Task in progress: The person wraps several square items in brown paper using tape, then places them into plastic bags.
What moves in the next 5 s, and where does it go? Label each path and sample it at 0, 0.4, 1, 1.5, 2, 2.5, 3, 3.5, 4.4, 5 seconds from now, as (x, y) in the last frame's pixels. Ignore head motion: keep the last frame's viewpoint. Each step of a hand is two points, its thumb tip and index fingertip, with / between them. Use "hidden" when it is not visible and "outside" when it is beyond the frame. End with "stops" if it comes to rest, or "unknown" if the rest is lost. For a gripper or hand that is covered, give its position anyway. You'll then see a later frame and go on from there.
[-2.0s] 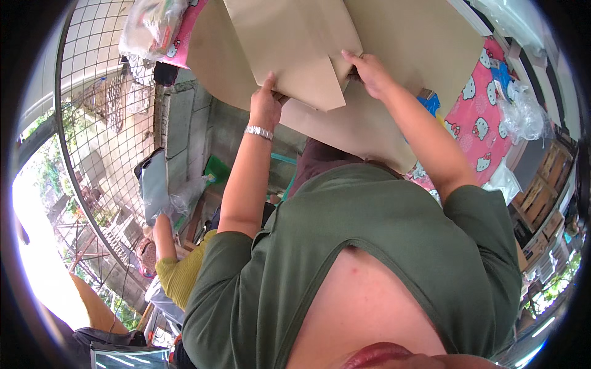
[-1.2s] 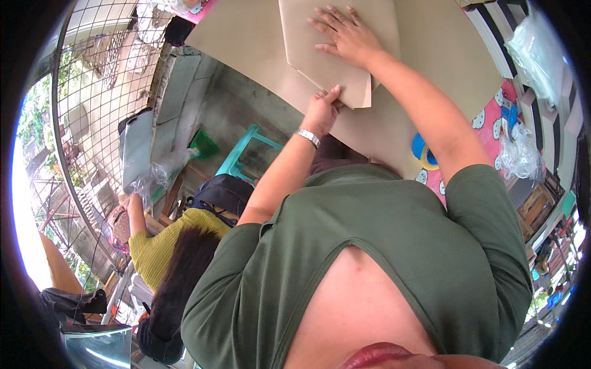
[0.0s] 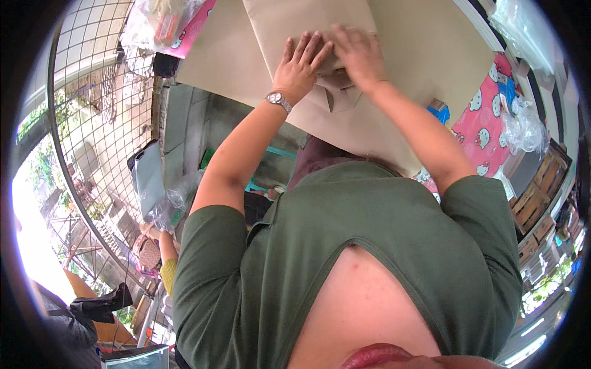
brown paper-wrapped package: (312, 32) (312, 33) (312, 24) (308, 19) (301, 20) (291, 10) (302, 21) (299, 8) (298, 17) (298, 15)
blue tape dispenser with yellowish tape roll: (438, 113) (438, 113) (438, 113) (438, 113) (438, 113) (438, 113) (431, 132) (233, 84) (391, 54) (450, 69)
left hand: (316, 71)/(329, 42) (318, 74)/(331, 44) (313, 70)/(312, 67) (312, 69)/(310, 68) (284, 68)/(279, 57) (287, 75)/(253, 66) (292, 74)/(256, 67) (297, 69)/(259, 65) (368, 71)/(365, 43) (243, 9)/(235, 10)
right hand: (348, 53)/(337, 31) (343, 94)/(346, 101) (319, 78)/(315, 80) (399, 41)/(394, 39) (321, 88)/(295, 79) (304, 64)/(294, 47) (420, 126)/(440, 110) (301, 72)/(272, 46) (386, 53)/(385, 45) (361, 2)/outside

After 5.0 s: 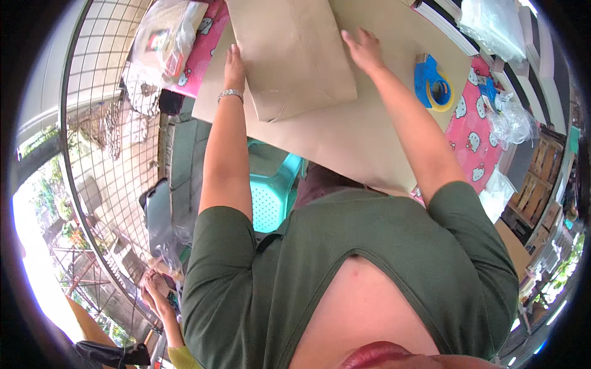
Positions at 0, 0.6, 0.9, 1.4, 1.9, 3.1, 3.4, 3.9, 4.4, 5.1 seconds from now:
brown paper-wrapped package: (291, 54) (326, 98) (341, 32) (335, 66) (364, 115) (367, 104) (352, 92) (364, 93) (299, 14) outside
left hand: (243, 49)/(235, 51) (283, 96)/(279, 94) (272, 74)/(261, 64) (263, 107)/(246, 80) (263, 153)/(250, 112) (259, 131)/(249, 99) (257, 127)/(248, 110) (253, 137)/(252, 101) (323, 125)/(271, 91) outside
right hand: (344, 35)/(359, 29) (365, 83)/(372, 92) (404, 85)/(409, 60) (419, 115)/(433, 70) (456, 147)/(459, 111) (442, 139)/(458, 81) (434, 130)/(439, 90) (458, 103)/(465, 77) unknown

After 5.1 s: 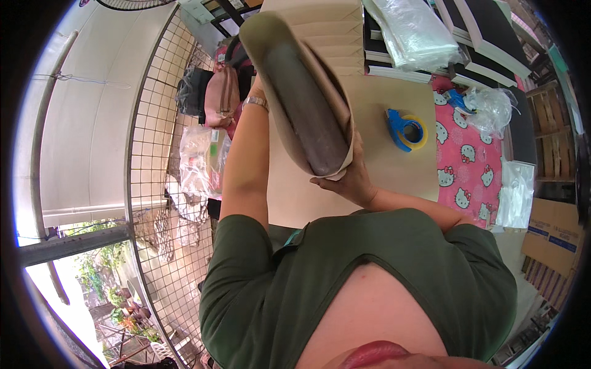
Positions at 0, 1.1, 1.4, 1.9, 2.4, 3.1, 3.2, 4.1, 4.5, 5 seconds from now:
brown paper-wrapped package: (303, 101) (281, 121) (307, 165) (298, 160) (300, 163) (300, 158) (298, 157) (301, 151) (296, 156) (299, 158)
left hand: (257, 54)/(278, 56) (235, 141)/(247, 131) (262, 175)/(263, 167) (272, 177)/(266, 164) (303, 211)/(299, 203) (301, 157)/(290, 144) (325, 141)/(318, 129) (340, 142)/(330, 129) (338, 143)/(327, 131) (286, 186)/(282, 172)
right hand: (317, 184)/(354, 126) (327, 84)/(316, 88) (325, 133)/(317, 122) (321, 135)/(314, 120) (355, 184)/(350, 156) (366, 198)/(364, 194) (358, 155)/(356, 164) (349, 171)/(345, 169) (341, 233)/(335, 217) (324, 198)/(321, 188)

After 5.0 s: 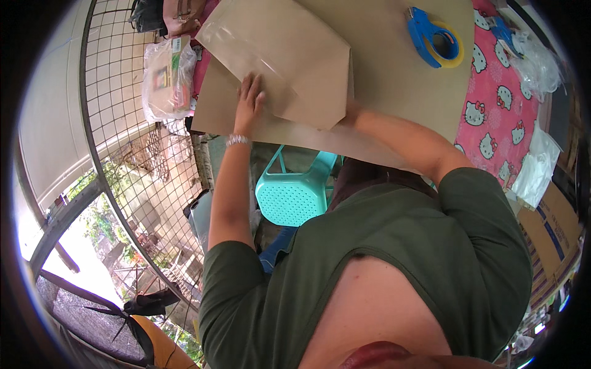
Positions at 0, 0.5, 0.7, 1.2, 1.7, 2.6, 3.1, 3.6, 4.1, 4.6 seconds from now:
brown paper-wrapped package: (282, 57) (285, 53) (284, 52) (282, 51) (281, 50) (276, 50) (281, 52) (268, 49) (270, 46) (266, 44)
left hand: (264, 94)/(258, 76) (336, 118)/(319, 102) (337, 118)/(323, 106) (326, 130)/(308, 110) (369, 162)/(361, 134) (282, 96)/(289, 90) (277, 113)/(278, 113) (302, 96)/(285, 74) (301, 99)/(287, 74) (317, 88)/(301, 58)
right hand: (315, 109)/(312, 95) (338, 109)/(331, 97) (373, 125)/(360, 112) (360, 73)/(348, 65) (368, 128)/(360, 121) (333, 56)/(334, 60) (363, 67)/(363, 66) (331, 75)/(295, 50) (319, 60)/(292, 52) (319, 71)/(299, 58)

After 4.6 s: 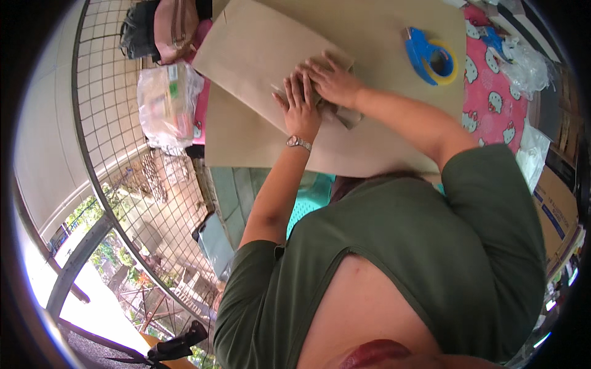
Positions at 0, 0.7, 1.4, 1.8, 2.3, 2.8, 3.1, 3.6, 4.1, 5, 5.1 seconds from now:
brown paper-wrapped package: (270, 66) (274, 59) (273, 53) (276, 54) (256, 68) (254, 67) (255, 71) (256, 67) (255, 64) (252, 72) (256, 66)
blue tape dispenser with yellowish tape roll: (430, 58) (430, 58) (430, 58) (430, 58) (430, 58) (430, 58) (430, 58) (305, 86) (255, 128) (365, 35) (393, 37)
left hand: (321, 109)/(307, 82) (320, 105)/(310, 74) (316, 105)/(316, 100) (312, 107)/(315, 98) (276, 121)/(276, 121) (273, 125)/(250, 128) (270, 123)/(252, 129) (272, 119)/(257, 128) (272, 120)/(255, 127) (341, 90)/(317, 68) (309, 97)/(283, 82)
right hand: (323, 93)/(303, 80) (330, 114)/(346, 119) (328, 103)/(328, 109) (314, 111)/(315, 116) (312, 136)/(292, 137) (287, 124)/(267, 113) (338, 83)/(336, 66) (326, 93)/(299, 69) (258, 131)/(248, 118) (371, 52)/(364, 31) (386, 52)/(382, 27)

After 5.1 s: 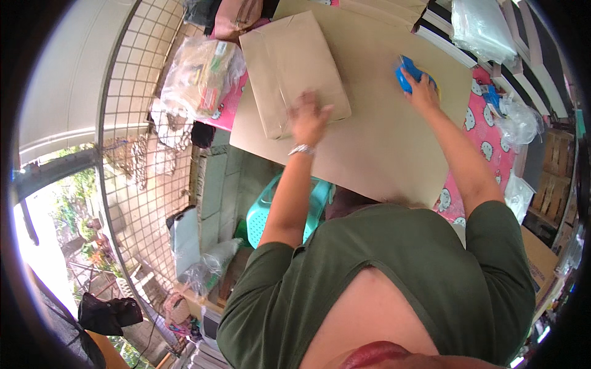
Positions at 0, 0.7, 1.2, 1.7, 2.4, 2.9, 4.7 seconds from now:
brown paper-wrapped package: (294, 74) (319, 75) (312, 92) (350, 124) (344, 118) (355, 38) outside
blue tape dispenser with yellowish tape roll: (413, 77) (428, 90) (428, 90) (428, 90) (428, 90) (428, 90) hidden
left hand: (332, 112)/(312, 94) (278, 120)/(294, 121) (324, 113)/(291, 95) (316, 186)/(292, 144) (296, 161)/(251, 114) (311, 73)/(309, 63) outside
right hand: (404, 90)/(405, 70) (376, 90)/(362, 65) (350, 106)/(335, 111) (419, 131)/(402, 93) (393, 140)/(409, 99) (399, 82)/(408, 64) outside

